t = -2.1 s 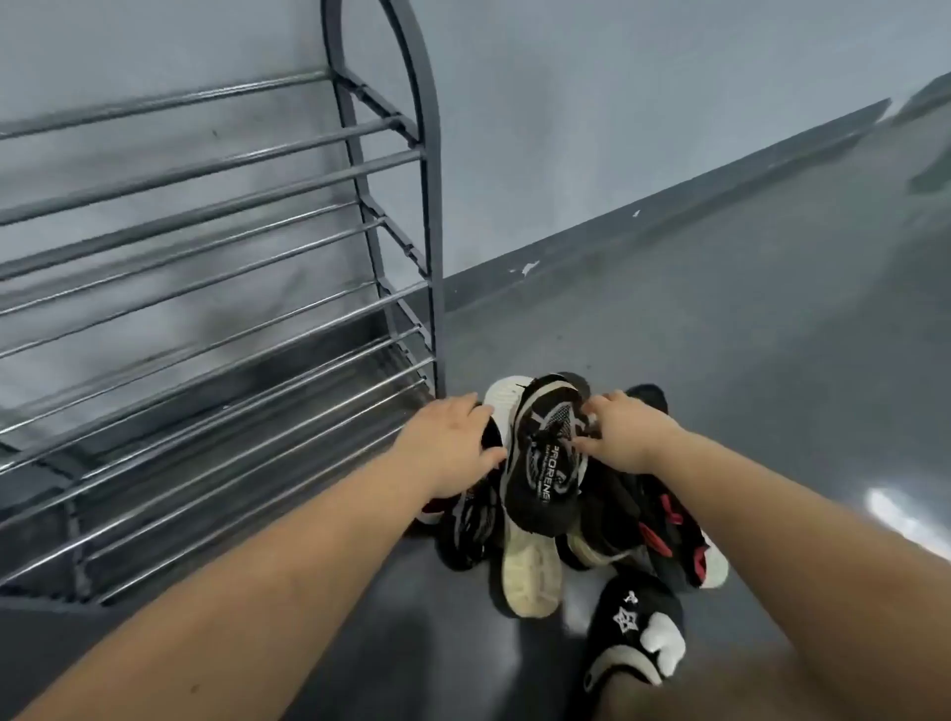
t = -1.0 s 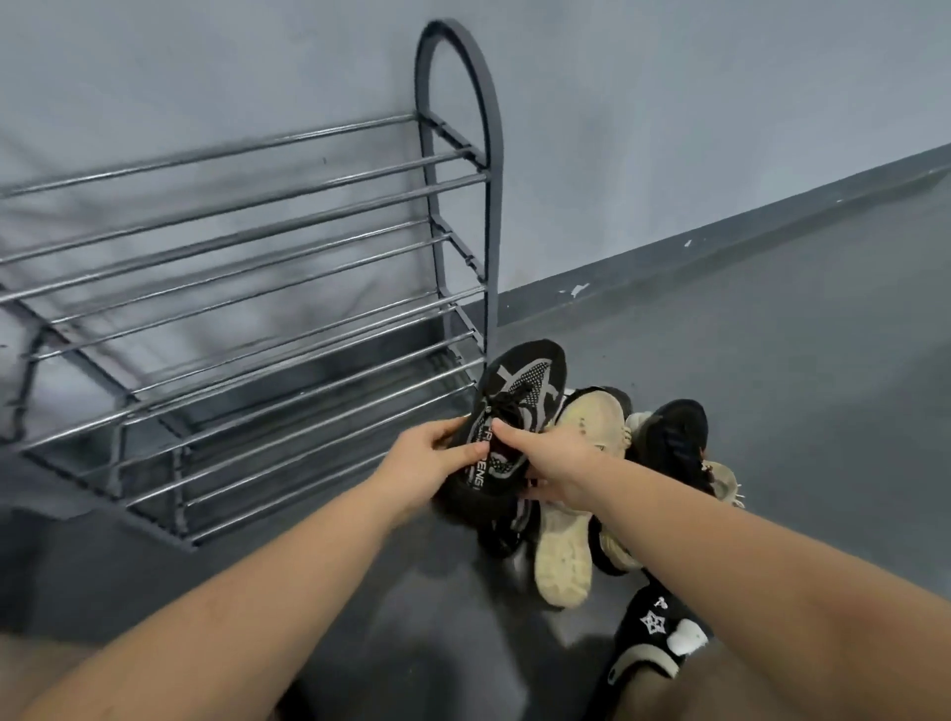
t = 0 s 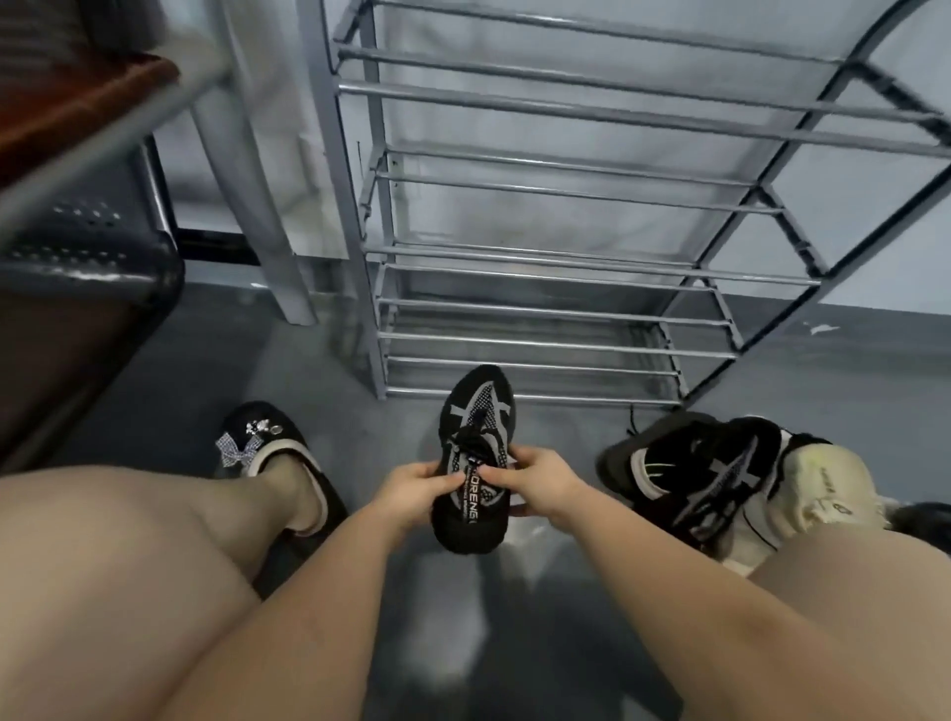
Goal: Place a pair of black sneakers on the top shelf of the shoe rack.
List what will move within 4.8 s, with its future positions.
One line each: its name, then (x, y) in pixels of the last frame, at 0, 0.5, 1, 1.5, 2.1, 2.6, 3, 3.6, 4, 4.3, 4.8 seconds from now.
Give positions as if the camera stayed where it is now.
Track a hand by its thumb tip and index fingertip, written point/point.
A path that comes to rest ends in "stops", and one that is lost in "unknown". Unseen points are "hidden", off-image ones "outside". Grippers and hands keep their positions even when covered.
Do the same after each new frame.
black sneaker with gray pattern: (475, 458) (408, 469) (394, 459) stops
cream sneaker with yellow accents: (825, 494) (825, 494) (825, 494) (825, 494) (825, 494) (807, 498) (777, 464) (549, 460) (480, 479) (457, 476) (453, 483)
left hand: (461, 485)/(464, 476) (400, 482)/(381, 469) (432, 483)/(424, 442) (595, 526)/(589, 470) (794, 538)/(805, 495) (806, 511)/(793, 501) (758, 490)/(751, 470) (549, 484)/(548, 494) (472, 499)/(471, 508) (446, 498)/(448, 497) (447, 503)/(444, 496)
right hand: (478, 476)/(482, 459) (418, 483)/(428, 468) (469, 502)/(485, 451) (674, 519)/(690, 461) (840, 540)/(881, 523) (820, 522)/(880, 521) (792, 479)/(790, 482) (550, 493)/(557, 475) (478, 501)/(488, 494) (457, 501)/(466, 489) (452, 508)/(462, 505)

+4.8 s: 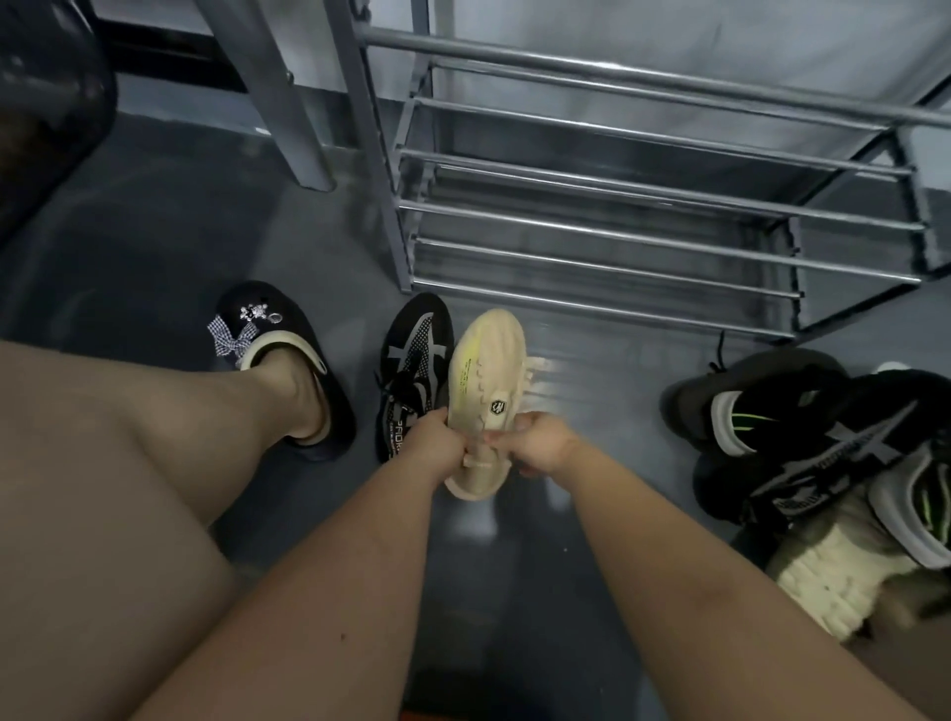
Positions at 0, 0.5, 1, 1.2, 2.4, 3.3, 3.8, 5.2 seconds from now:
black sneaker with gray pattern: (825, 453) (825, 453) (825, 453) (825, 453) (838, 454) (587, 505) (600, 496) (628, 419)
left hand: (473, 431)/(471, 420) (552, 472)/(545, 407) (710, 513)/(720, 436) (789, 495)/(802, 416) (859, 411)/(821, 404) (606, 391)/(595, 407) (580, 361)/(595, 399) (622, 412)/(612, 408)
right hand: (478, 439)/(491, 436) (595, 488)/(606, 426) (800, 519)/(835, 456) (885, 498)/(934, 435) (928, 380)/(920, 379) (692, 374)/(683, 414) (667, 424)/(656, 434) (674, 437)/(651, 444)

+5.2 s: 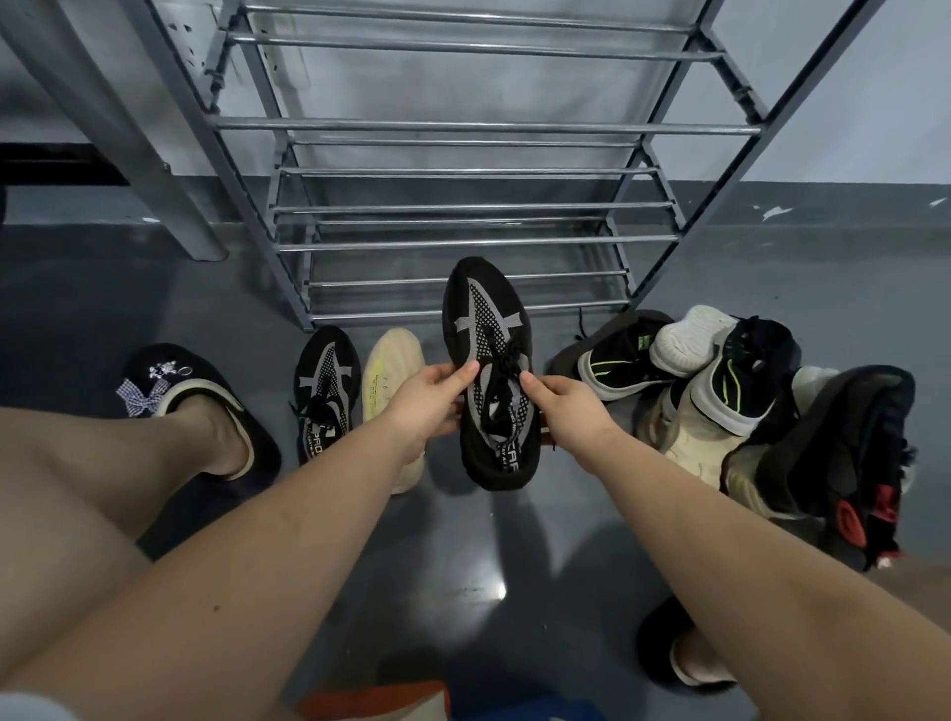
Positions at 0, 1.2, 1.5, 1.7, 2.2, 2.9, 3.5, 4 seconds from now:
black sneaker with gray pattern: (492, 373) (466, 392) (464, 400) (465, 401) (465, 387) stops
left hand: (476, 362)/(477, 367) (472, 402)/(460, 398) (468, 414)/(460, 411) (460, 424)/(454, 413) (494, 417)/(480, 373) (642, 442)/(652, 385) (720, 407)/(709, 365) (724, 385)/(717, 371)
right hand: (520, 372)/(509, 385) (484, 385)/(482, 408) (482, 394)/(479, 415) (478, 400)/(479, 422) (513, 415)/(524, 392) (710, 440)/(737, 402) (752, 394)/(777, 395) (749, 369)/(736, 401)

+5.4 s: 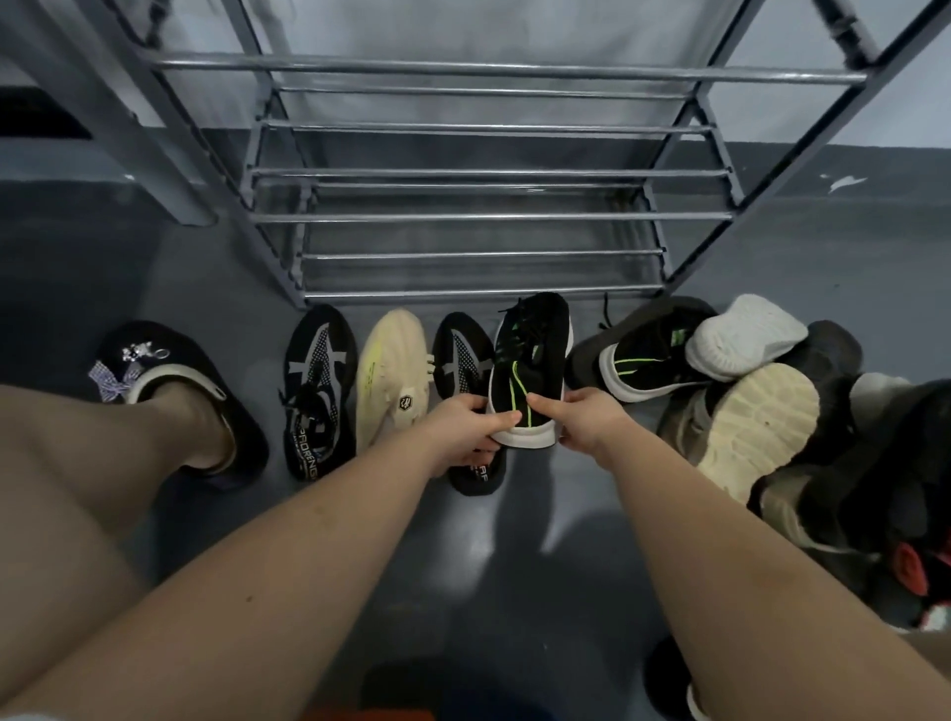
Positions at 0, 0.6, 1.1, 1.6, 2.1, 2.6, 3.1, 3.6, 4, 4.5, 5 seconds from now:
beige mesh sneaker with cream sole: (755, 428) (755, 428) (755, 428) (755, 428) (755, 428) (755, 428) (753, 451) (743, 457) (635, 427) (518, 383) (515, 390)
left hand: (520, 414)/(514, 414) (526, 453)/(517, 452) (523, 467)/(520, 447) (520, 474)/(516, 404) (599, 498)/(602, 427) (690, 467)/(695, 404) (754, 428)/(725, 403) (726, 427)/(699, 422) (617, 381)/(592, 380) (515, 323)/(505, 339) (561, 365)/(516, 347)
right hand: (524, 398)/(538, 409) (536, 437)/(549, 430) (540, 441)/(558, 404) (570, 475)/(592, 399) (672, 499)/(701, 430) (740, 458)/(788, 407) (759, 421)/(821, 386) (773, 388)/(793, 392) (664, 343)/(677, 352) (537, 257)/(580, 259) (540, 265)/(585, 261)

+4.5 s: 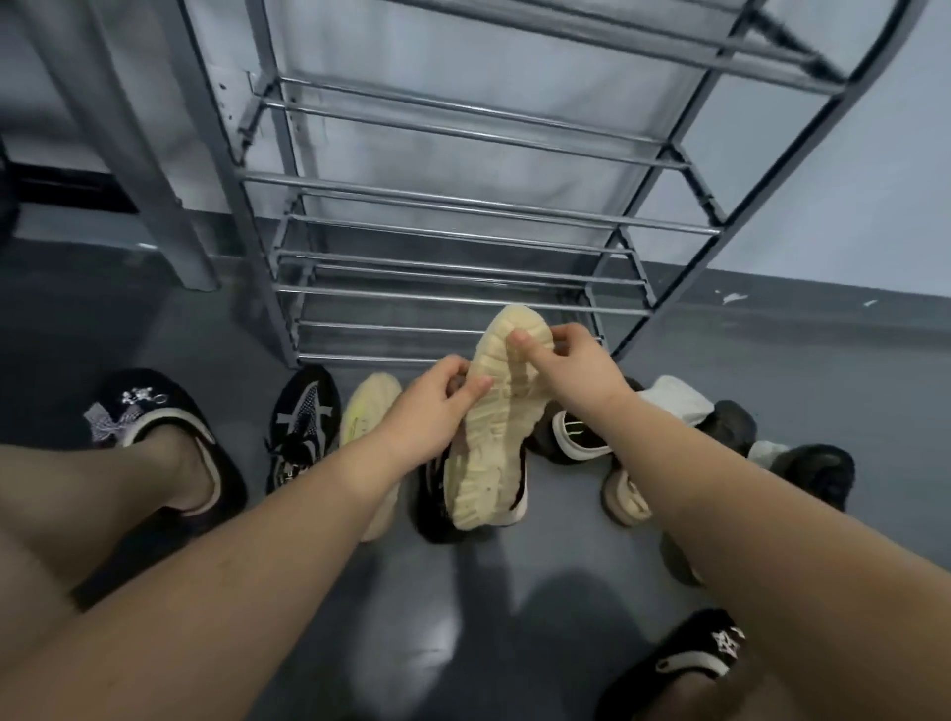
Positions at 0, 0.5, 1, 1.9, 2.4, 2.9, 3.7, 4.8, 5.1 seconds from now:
beige mesh sneaker with cream sole: (495, 418) (498, 418) (519, 416) (480, 386) (514, 369) (524, 401) (558, 507) (543, 532) (547, 529)
left hand: (494, 373)/(485, 385) (528, 400)/(495, 389) (526, 433)/(516, 438) (491, 375)/(467, 399) (488, 401)/(493, 400) (497, 437)/(496, 427) (548, 547)/(543, 531) (543, 566)/(537, 554) (569, 545)/(568, 507)
right hand: (511, 327)/(539, 332) (515, 329)/(543, 333) (599, 319)/(570, 334) (466, 430)/(473, 407) (509, 386)/(497, 379) (525, 402)/(521, 415) (589, 493)/(589, 505) (584, 508)/(590, 526) (588, 537)/(607, 514)

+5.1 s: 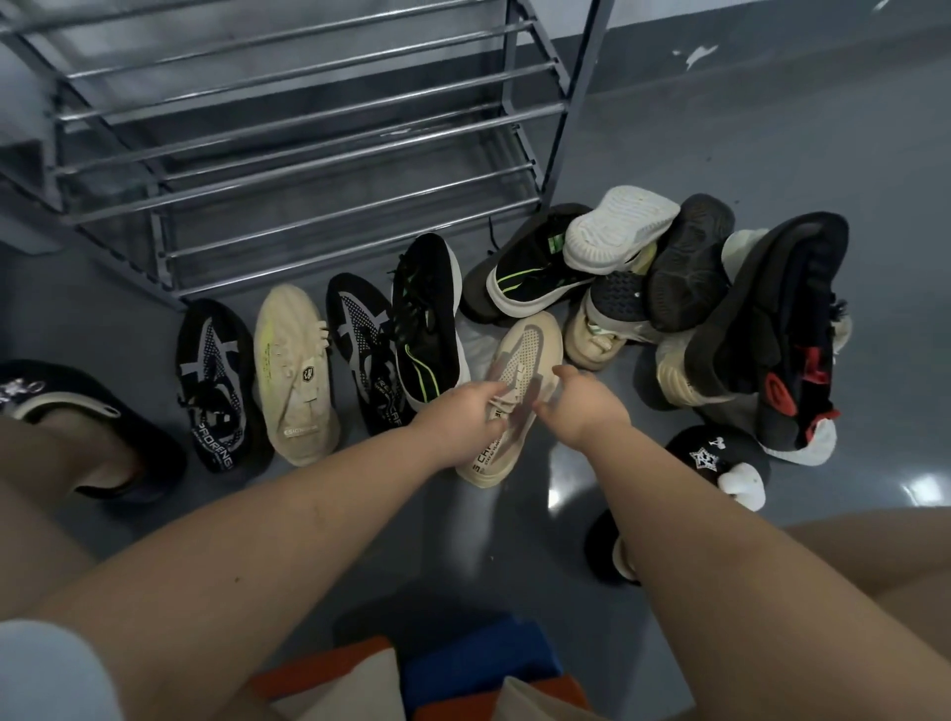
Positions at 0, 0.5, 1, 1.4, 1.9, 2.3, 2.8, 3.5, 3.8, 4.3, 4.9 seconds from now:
white sneaker: (620, 229) (620, 229) (620, 229) (620, 229) (619, 223) (591, 212) (432, 228) (388, 310) (389, 306) (412, 310) (391, 297)
left hand: (508, 416)/(507, 374) (506, 358)/(507, 294) (548, 284)/(551, 228) (574, 251)/(568, 217) (588, 238)/(562, 230) (559, 231)/(539, 212) (387, 269)/(369, 233) (348, 315)/(323, 263) (348, 303)/(369, 330) (396, 345)/(375, 324) (353, 327)/(369, 330)
right hand: (534, 399)/(557, 368) (555, 353)/(576, 306) (602, 279)/(622, 234) (600, 262)/(621, 238) (593, 247)/(629, 237) (560, 249)/(583, 236) (410, 272)/(430, 258) (352, 284)/(365, 332) (369, 296)/(366, 334) (381, 301)/(390, 318) (387, 325)/(377, 327)

